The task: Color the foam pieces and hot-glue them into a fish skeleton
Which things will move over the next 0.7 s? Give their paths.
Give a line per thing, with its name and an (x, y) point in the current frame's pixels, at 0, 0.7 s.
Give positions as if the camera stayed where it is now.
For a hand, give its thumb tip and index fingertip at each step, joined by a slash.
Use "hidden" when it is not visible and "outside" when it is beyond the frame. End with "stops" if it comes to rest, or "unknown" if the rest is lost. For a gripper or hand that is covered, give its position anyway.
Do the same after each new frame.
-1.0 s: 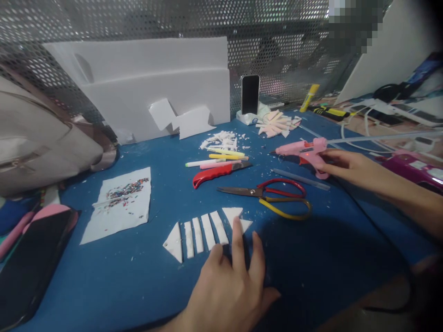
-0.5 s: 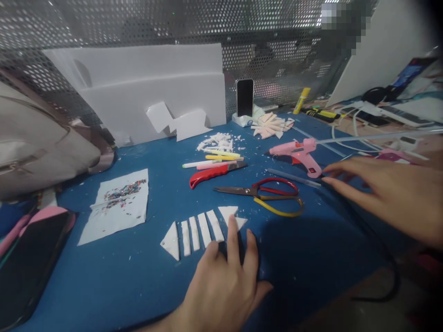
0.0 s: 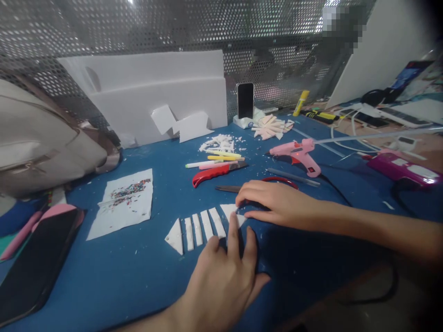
right hand: (245, 215)/(238, 209) (236, 210)/(236, 211)

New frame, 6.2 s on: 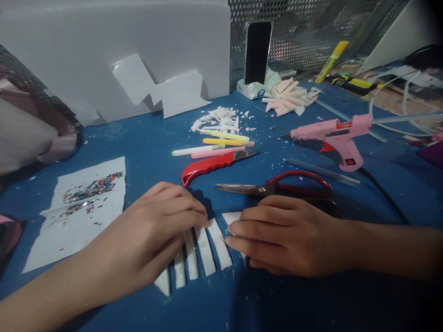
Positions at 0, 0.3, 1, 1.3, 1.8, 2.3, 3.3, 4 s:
left hand: (185, 223)/(213, 227) (186, 227)/(212, 233) (183, 232)/(214, 234) (183, 231)/(212, 233) (179, 237)/(211, 237) (186, 244)/(212, 245) (194, 244)/(212, 248) (192, 245)/(215, 246)
right hand: (251, 259)/(230, 243) (249, 258)/(230, 243) (256, 282)/(230, 270) (256, 295)/(225, 273) (257, 295)/(229, 272) (257, 274)/(235, 247) (252, 262)/(234, 243) (253, 257)/(235, 240)

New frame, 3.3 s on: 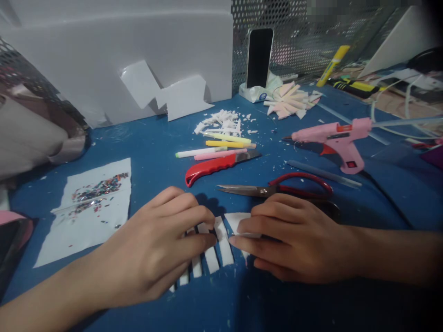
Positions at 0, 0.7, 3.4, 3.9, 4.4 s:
right hand: (253, 261)/(236, 242) (254, 256)/(237, 240) (255, 269)/(236, 220) (254, 251)/(248, 232) (253, 258)/(249, 230)

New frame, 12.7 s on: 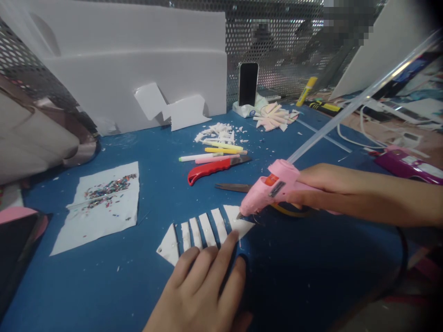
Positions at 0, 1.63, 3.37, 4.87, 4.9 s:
pink hot glue gun: (274, 187) (271, 190) (277, 196) (271, 189) (271, 188)
left hand: (248, 297)/(242, 262) (253, 312)/(244, 273) (256, 313)/(246, 265) (258, 310)/(248, 269) (257, 310)/(248, 269)
right hand: (284, 198)/(307, 210) (278, 202)/(298, 213) (290, 219)/(293, 221) (277, 203)/(289, 213) (278, 203)/(289, 212)

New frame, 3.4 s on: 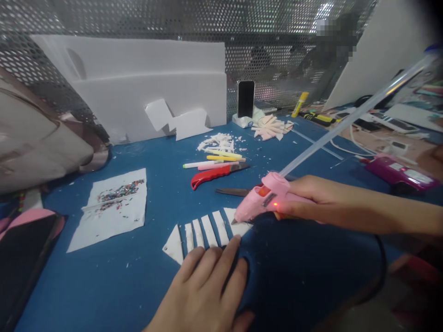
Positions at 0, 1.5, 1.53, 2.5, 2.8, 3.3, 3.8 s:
pink hot glue gun: (269, 196) (265, 191) (265, 190) (287, 172) (329, 140) (320, 148) (320, 149)
left hand: (253, 303)/(244, 262) (254, 299)/(246, 264) (254, 300)/(246, 265) (256, 306)/(249, 277) stops
right hand: (280, 216)/(284, 220) (270, 203)/(282, 213) (271, 203)/(283, 213) (293, 177)/(303, 201) (324, 146)/(322, 160) (317, 155)/(315, 155) (338, 161)/(338, 155)

